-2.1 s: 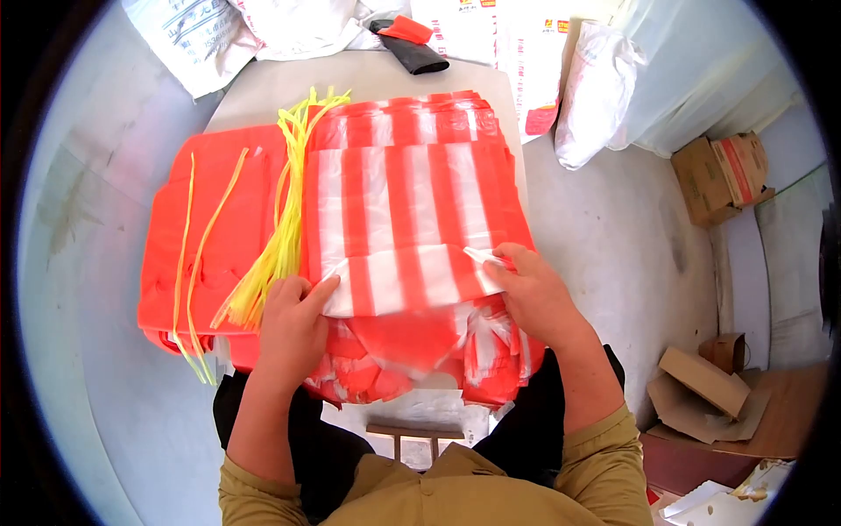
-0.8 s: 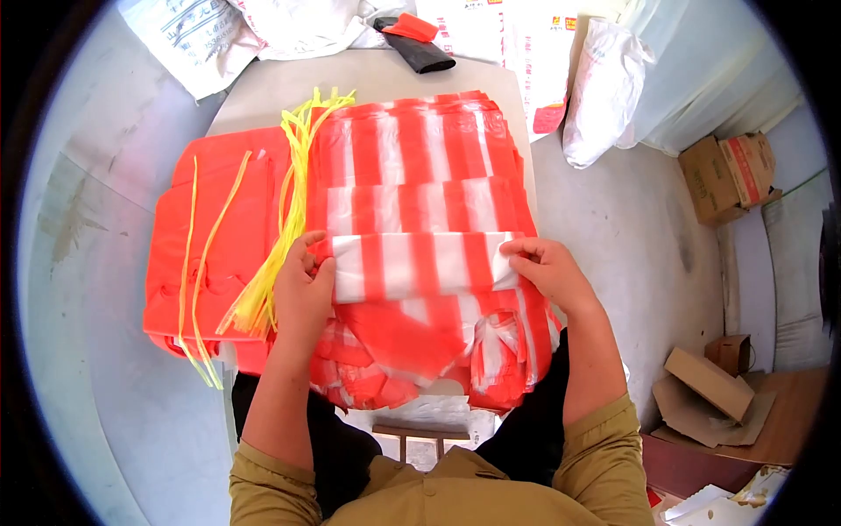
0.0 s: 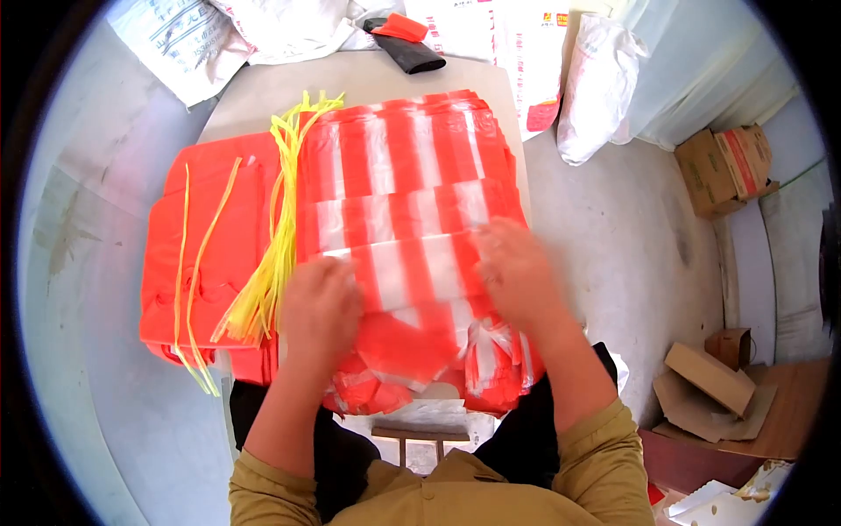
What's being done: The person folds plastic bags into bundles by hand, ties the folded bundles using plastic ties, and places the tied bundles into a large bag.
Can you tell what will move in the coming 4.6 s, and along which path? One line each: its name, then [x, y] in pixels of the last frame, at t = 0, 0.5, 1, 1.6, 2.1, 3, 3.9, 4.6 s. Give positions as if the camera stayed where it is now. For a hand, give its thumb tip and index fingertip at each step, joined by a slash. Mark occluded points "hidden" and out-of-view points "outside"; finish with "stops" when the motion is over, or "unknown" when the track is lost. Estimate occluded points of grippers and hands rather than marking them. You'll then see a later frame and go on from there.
folded red-and-white striped plastic bag bundle: [410, 260] [408, 259] [408, 258] [408, 267] [409, 268] [438, 255] [428, 276] [436, 275]
left hand: [356, 290]/[350, 260] [377, 308]/[368, 254] [332, 300]/[347, 264] [317, 263]/[308, 262] [384, 312]/[389, 271] [403, 326]/[404, 298] [253, 280]/[243, 276] [264, 275]/[268, 264]
right hand: [481, 267]/[476, 235] [451, 298]/[446, 244] [493, 272]/[469, 242] [501, 228]/[505, 206] [431, 298]/[418, 255] [492, 219]/[483, 206] [440, 277]/[453, 215] [454, 270]/[463, 217]

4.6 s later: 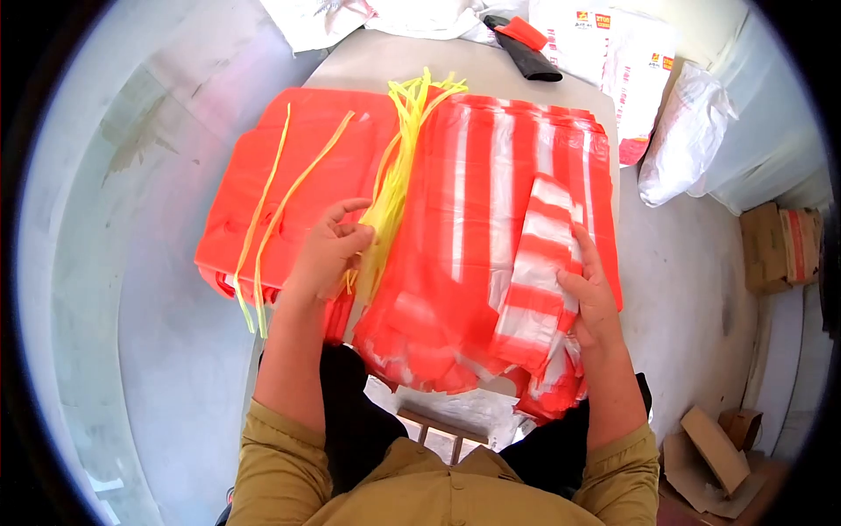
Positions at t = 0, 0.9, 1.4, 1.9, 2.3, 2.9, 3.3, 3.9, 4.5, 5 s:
folded red-and-white striped plastic bag bundle: [540, 274] [538, 288] [532, 291] [535, 289] [538, 290] [565, 304] stops
yellow plastic tie: [384, 210] [436, 214] [446, 223] [455, 235] [481, 244] [497, 262] [498, 269] [536, 284] [581, 296] [525, 278]
left hand: [369, 229]/[374, 220] [502, 274]/[522, 290] [513, 308]/[521, 279] [505, 300]/[514, 272] [504, 312]/[498, 258] [477, 261]/[484, 243] [460, 259]/[455, 253] [489, 280]/[495, 274] [508, 289]/[511, 279] [519, 290]/[527, 281]
right hand: [561, 272]/[572, 227] [547, 291]/[558, 241] [539, 313]/[551, 252] [547, 325]/[551, 316] [594, 310]/[596, 307] [599, 304]/[602, 291] [613, 314]/[617, 319] [604, 280]/[595, 299] [616, 281]/[612, 267] [538, 293]/[530, 279]

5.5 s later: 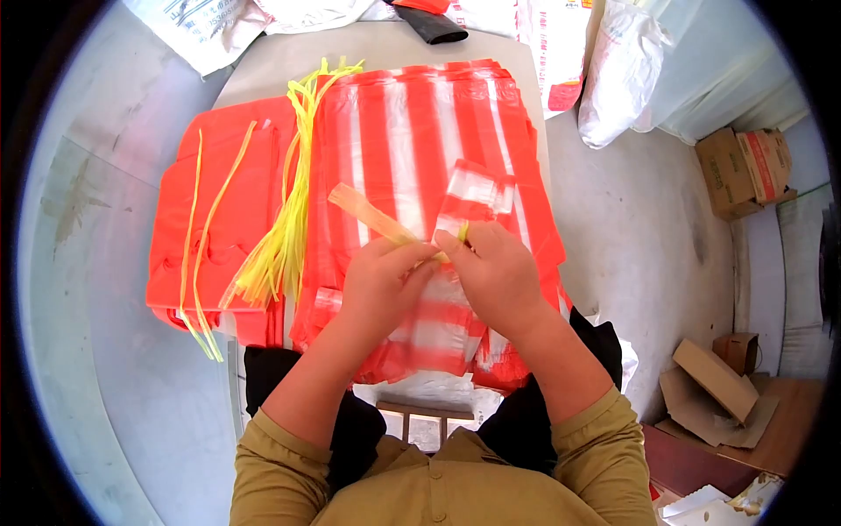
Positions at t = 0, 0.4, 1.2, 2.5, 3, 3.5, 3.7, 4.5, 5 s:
yellow plastic tie: [436, 252] [442, 256] [440, 251] [440, 261] [425, 257] [424, 264] [442, 258] [438, 259] [433, 258]
left hand: [431, 264]/[434, 248] [426, 261]/[430, 245] [427, 260]/[424, 250] [398, 250]/[390, 248] [400, 252]/[400, 241] [440, 296]/[452, 276] [431, 270]/[435, 226] [430, 271]/[424, 265] [421, 268]/[420, 261]
right hand: [458, 261]/[443, 238] [462, 264]/[445, 255] [463, 253]/[447, 232] [471, 263]/[471, 264] [443, 266]/[451, 279] [436, 279]/[431, 264] [437, 270]/[430, 259] [446, 259]/[430, 239] [445, 268]/[434, 243]

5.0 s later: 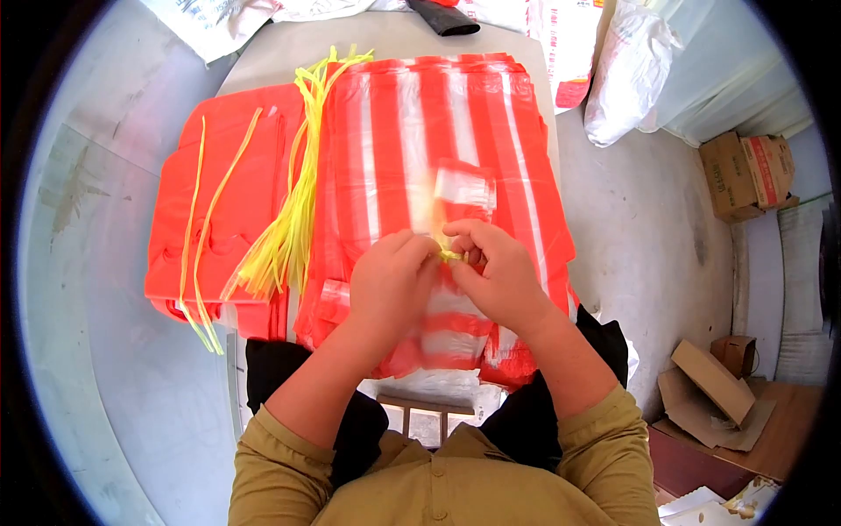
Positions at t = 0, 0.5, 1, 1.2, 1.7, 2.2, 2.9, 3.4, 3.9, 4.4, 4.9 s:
folded red-and-white striped plastic bag bundle: [457, 266] [457, 266] [461, 268] [463, 268] [470, 268] [453, 262] [638, 429] [603, 484] [625, 430] [597, 406] [607, 410]
yellow plastic tie: [447, 251] [443, 255] [454, 259] [454, 254] [473, 261] [455, 235] [635, 400] [607, 466] [615, 412] [587, 392] [587, 394]
left hand: [434, 261]/[433, 254] [426, 256]/[427, 251] [433, 281]/[434, 259] [437, 286]/[437, 254] [456, 288]/[455, 255] [442, 282]/[421, 226] [585, 463]/[598, 401] [566, 460]/[572, 441] [556, 456]/[567, 437] stops
right hand: [458, 262]/[448, 236] [458, 272]/[451, 263] [498, 267]/[493, 221] [498, 263]/[494, 213] [507, 231]/[508, 204] [472, 287]/[513, 222] [618, 442]/[650, 399] [589, 481]/[611, 470] [603, 434]/[628, 415] [580, 408]/[600, 395] [570, 415]/[576, 401]

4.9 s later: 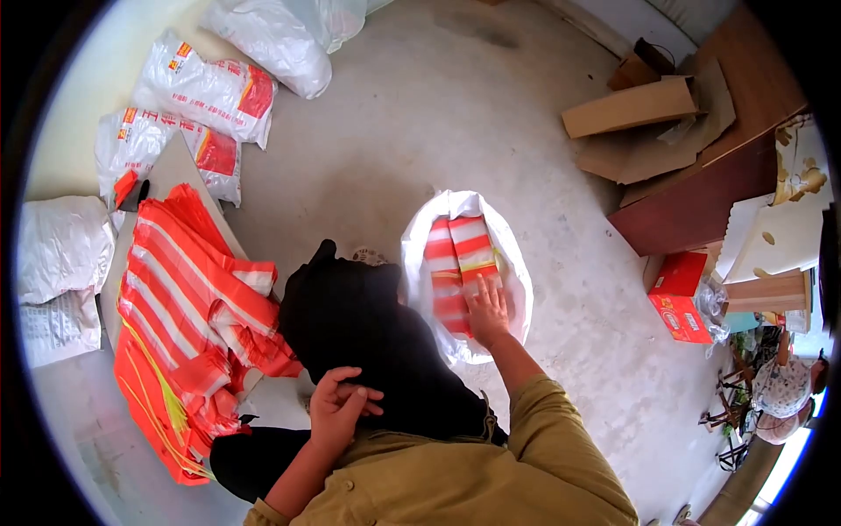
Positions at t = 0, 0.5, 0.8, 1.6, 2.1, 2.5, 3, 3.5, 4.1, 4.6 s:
folded red-and-white striped plastic bag bundle: [478, 272] [476, 268] [474, 268] [473, 271] [456, 264] stops
left hand: [362, 392]/[357, 371] [360, 389]/[357, 372] [361, 391]/[359, 372] [362, 390]/[362, 372] [360, 391]/[363, 368] [301, 408]/[298, 390] [212, 457]/[213, 459] stops
right hand: [473, 304]/[467, 287] [468, 304]/[468, 280] [467, 279]/[465, 254] [484, 324]/[481, 306] [469, 309]/[467, 298] [403, 275]/[399, 267] [266, 390]/[258, 386] [292, 402]/[281, 396] [306, 397]/[291, 389] [311, 396]/[299, 387]

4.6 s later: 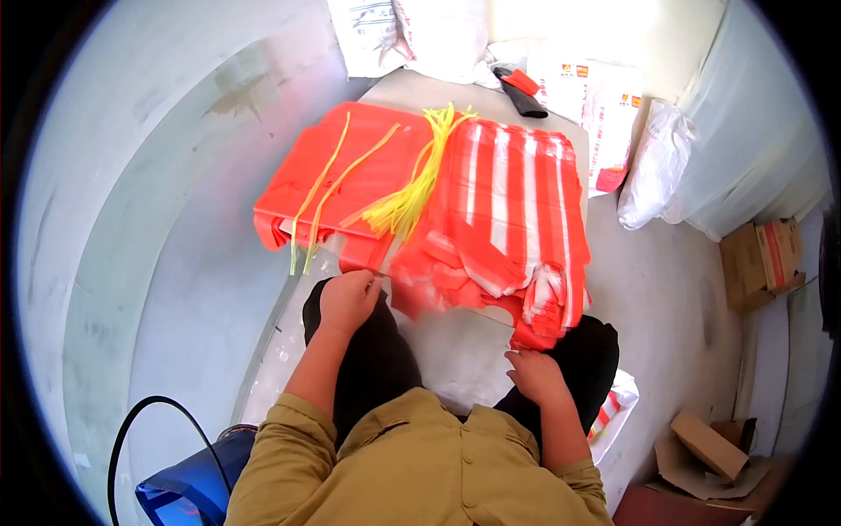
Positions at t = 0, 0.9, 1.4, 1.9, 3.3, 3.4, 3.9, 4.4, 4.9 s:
left hand: [379, 281]/[370, 286] [380, 284]/[371, 286] [462, 291]/[476, 276] [476, 260]/[498, 241] [467, 203]/[461, 218] [477, 199]/[473, 214] [476, 203]/[481, 213] [446, 245]/[453, 246] [466, 263]/[468, 256]
right hand: [511, 374]/[511, 360] [511, 373]/[513, 363] [509, 376]/[509, 360] [505, 368]/[508, 359] [508, 371]/[508, 359] [504, 373]/[499, 354] [536, 270]/[534, 259] [525, 281]/[519, 274] [513, 303]/[511, 292]

